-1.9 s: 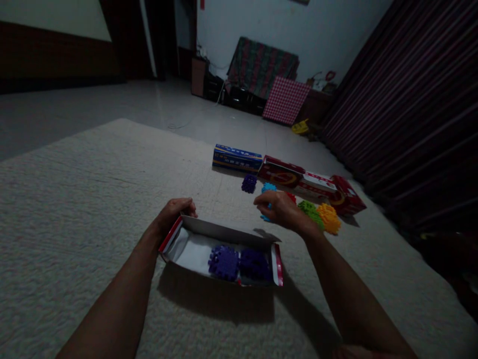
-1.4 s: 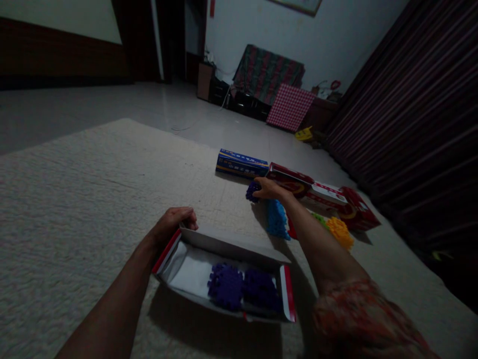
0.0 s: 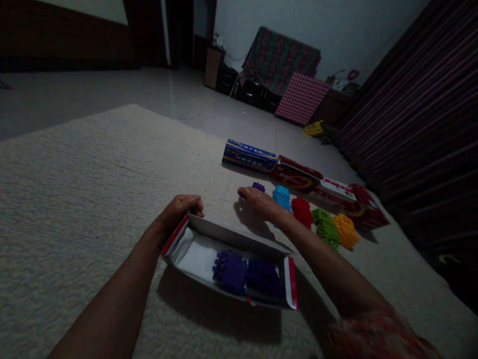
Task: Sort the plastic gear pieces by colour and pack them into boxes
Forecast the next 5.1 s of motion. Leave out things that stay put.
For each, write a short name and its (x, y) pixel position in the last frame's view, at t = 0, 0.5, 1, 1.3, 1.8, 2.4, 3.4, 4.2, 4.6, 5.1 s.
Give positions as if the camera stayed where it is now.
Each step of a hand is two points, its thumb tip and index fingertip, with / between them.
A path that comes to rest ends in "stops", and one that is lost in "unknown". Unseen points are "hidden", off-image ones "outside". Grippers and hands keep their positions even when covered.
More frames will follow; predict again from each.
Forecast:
purple square ring gear piece: (243, 194) (241, 209) (244, 207) (212, 253) (198, 251) (196, 254) (193, 260) (193, 260) hidden hidden
purple square ring gear piece: hidden (242, 213) (241, 216) (241, 216) (241, 216) (241, 216) (244, 213) (199, 258) (197, 253) (197, 254)
right hand: (249, 200)/(239, 196) (244, 216)/(236, 208) (242, 216)/(236, 195) (214, 270)/(203, 238) (197, 261)/(199, 242) (196, 265)/(198, 248) (245, 219)/(238, 209) (200, 274)/(191, 256) (197, 266)/(193, 250) (198, 258)/(196, 250)

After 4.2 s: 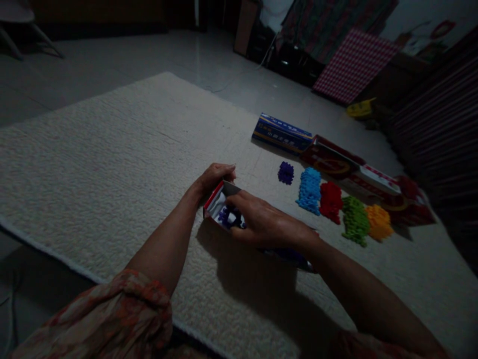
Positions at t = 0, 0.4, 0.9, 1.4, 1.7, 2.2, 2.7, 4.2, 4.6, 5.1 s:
purple square ring gear piece: hidden hidden hidden (287, 171) (286, 171) (288, 171) (232, 213) (229, 217) stops
right hand: (235, 228)/(228, 214) (231, 223)/(227, 211) (232, 216)/(230, 211) (294, 175)/(291, 166) (291, 173)/(288, 172) (292, 169)/(288, 167) (242, 203)/(239, 206) (292, 173)/(292, 166) (286, 178)/(289, 169) (290, 174)/(285, 174)

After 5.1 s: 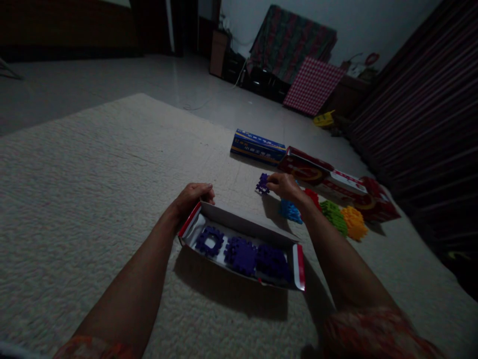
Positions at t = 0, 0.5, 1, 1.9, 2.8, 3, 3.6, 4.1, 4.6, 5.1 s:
small purple gear pieces: (264, 183) (259, 192) (259, 193) (208, 236) (210, 240) (210, 240) (210, 240) (210, 240) hidden hidden
small purple gear pieces: hidden hidden (264, 181) (264, 181) (265, 179) (265, 179) (260, 190) (260, 193) (212, 238) (211, 238)
right hand: (269, 185)/(265, 186) (268, 197)/(256, 189) (260, 198)/(259, 191) (214, 252)/(212, 243) (270, 188)/(261, 171) (268, 190)/(259, 174) (264, 197)/(255, 186) (261, 204)/(251, 184) (219, 249)/(207, 235) (241, 207)/(236, 201)

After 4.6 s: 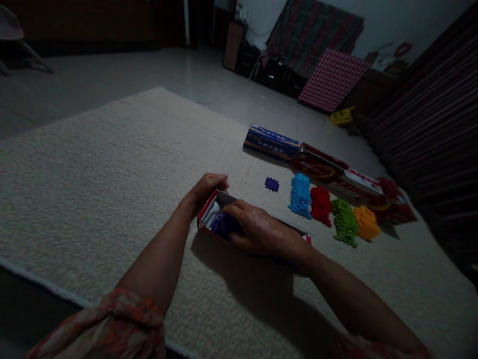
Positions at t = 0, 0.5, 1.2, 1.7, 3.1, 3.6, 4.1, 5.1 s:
red and green cardboard box: (252, 233) (254, 235) (252, 233) (251, 232) (252, 230) (256, 226) (255, 223) (259, 228)
right hand: (234, 233)/(223, 220) (255, 198)/(250, 192) (273, 193)/(269, 188) (271, 199)/(268, 182) (313, 228)/(301, 221) (321, 225)/(305, 215) unknown

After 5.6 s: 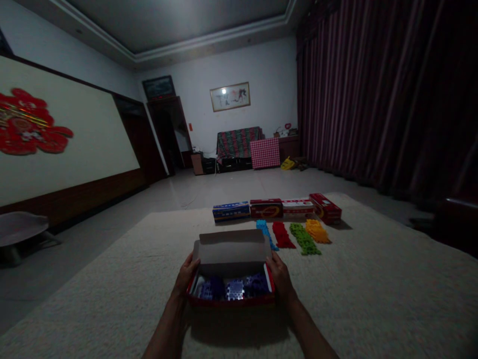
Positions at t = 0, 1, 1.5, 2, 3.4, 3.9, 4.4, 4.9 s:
left hand: (202, 257)/(200, 248) (199, 247)/(204, 242) (192, 246)/(199, 243) (196, 256)/(203, 249) (191, 283)/(200, 270) (197, 284)/(203, 265) (197, 291)/(201, 272) (200, 284)/(200, 278)
right hand: (265, 255)/(260, 250) (269, 250)/(265, 239) unknown

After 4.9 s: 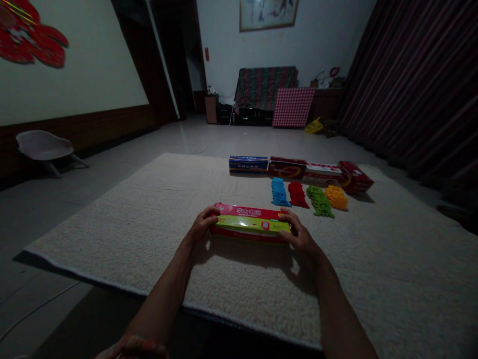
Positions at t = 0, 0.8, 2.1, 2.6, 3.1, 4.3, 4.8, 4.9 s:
red and green cardboard box: (252, 222) (257, 224) (241, 215) (234, 198) hidden (206, 169) stops
left hand: (219, 219)/(218, 215) (238, 233)/(238, 214) (235, 221)/(248, 206) (228, 204)/(239, 190) unknown
right hand: (278, 232)/(279, 221) (280, 242)/(277, 221) (268, 237)/(277, 205) unknown

